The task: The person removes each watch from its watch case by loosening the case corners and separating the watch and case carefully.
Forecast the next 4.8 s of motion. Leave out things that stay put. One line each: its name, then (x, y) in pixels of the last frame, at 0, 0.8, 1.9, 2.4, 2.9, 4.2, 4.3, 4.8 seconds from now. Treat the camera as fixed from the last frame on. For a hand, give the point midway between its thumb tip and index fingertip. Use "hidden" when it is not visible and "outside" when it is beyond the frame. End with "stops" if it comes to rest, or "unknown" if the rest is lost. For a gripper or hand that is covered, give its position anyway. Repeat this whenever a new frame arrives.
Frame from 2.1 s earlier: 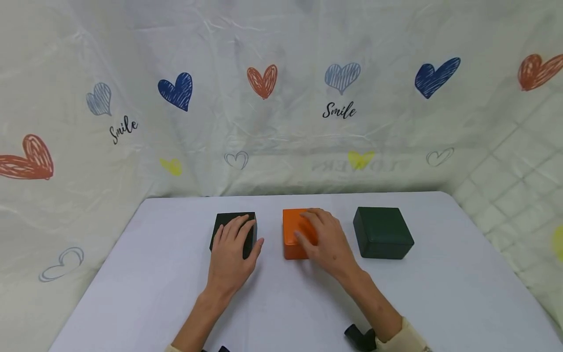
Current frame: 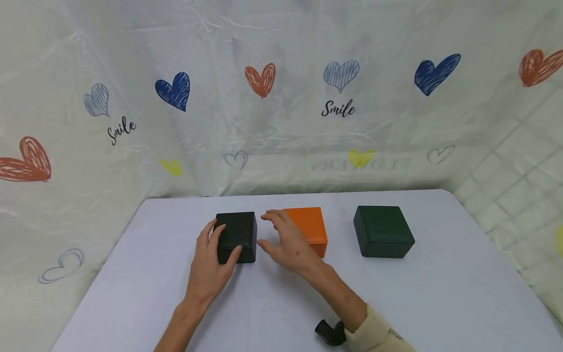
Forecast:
left hand: (239, 237) (234, 242) (228, 244) stops
right hand: (267, 231) (257, 232) (250, 234) (251, 237) (252, 235) (252, 228) (252, 227) (252, 222)

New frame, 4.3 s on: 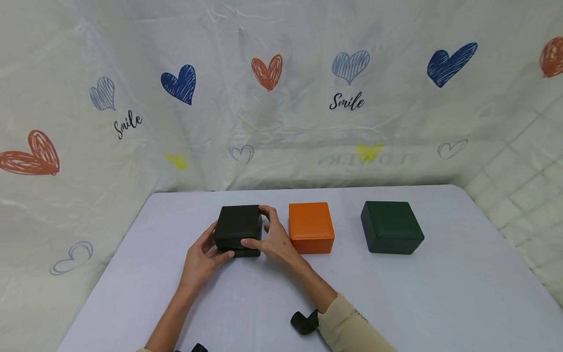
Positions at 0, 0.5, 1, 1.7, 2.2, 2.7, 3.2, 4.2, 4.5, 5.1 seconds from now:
right hand: (258, 222) (258, 218) (258, 215) (257, 212) (257, 209) (257, 205) (257, 203) (256, 199) stops

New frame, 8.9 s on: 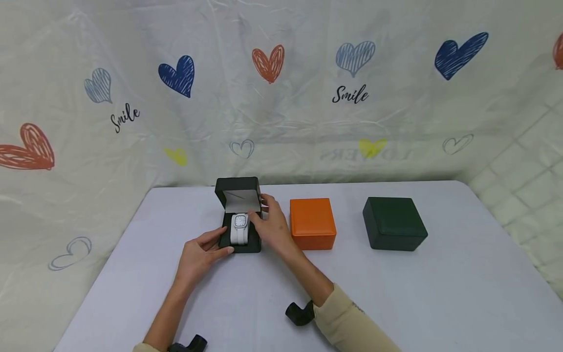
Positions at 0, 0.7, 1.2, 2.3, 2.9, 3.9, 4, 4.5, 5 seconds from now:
right hand: (262, 203) (251, 223) (246, 226) (246, 226) (244, 226) (244, 220) (245, 221) (248, 221) (252, 220)

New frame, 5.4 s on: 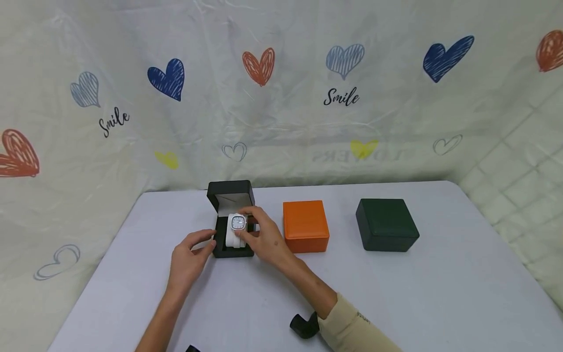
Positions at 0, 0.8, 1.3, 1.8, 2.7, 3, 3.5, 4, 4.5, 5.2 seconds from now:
left hand: (221, 237) (235, 224) (236, 225) (235, 226) (237, 227) (237, 228) (237, 230) stops
right hand: (244, 223) (244, 220) (244, 224) (241, 231) (242, 232) (242, 233) (243, 234) (244, 234) (245, 234) (248, 232)

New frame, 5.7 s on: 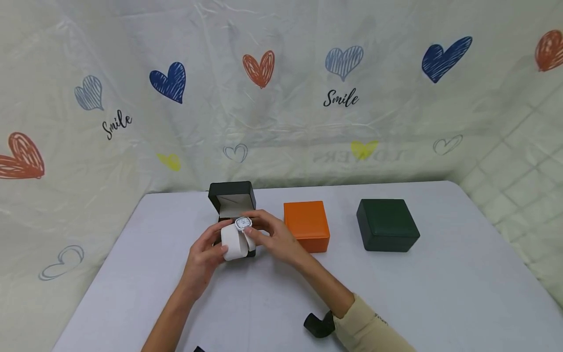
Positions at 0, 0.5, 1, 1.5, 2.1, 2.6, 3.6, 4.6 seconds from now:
white wristwatch: (245, 230) (249, 231) (247, 232) (244, 234) (242, 235) (240, 238) (237, 248) (235, 261)
white watch cushion: (234, 242) (230, 249) (228, 253) (225, 254) (224, 258) (222, 262) (217, 272) (215, 281)
left hand: (236, 234) (237, 239) (248, 240) (248, 244) (246, 246) (245, 247) (240, 256) (239, 267)
right hand: (250, 224) (253, 221) (251, 223) (249, 225) (249, 228) (248, 231) (247, 243) (245, 256)

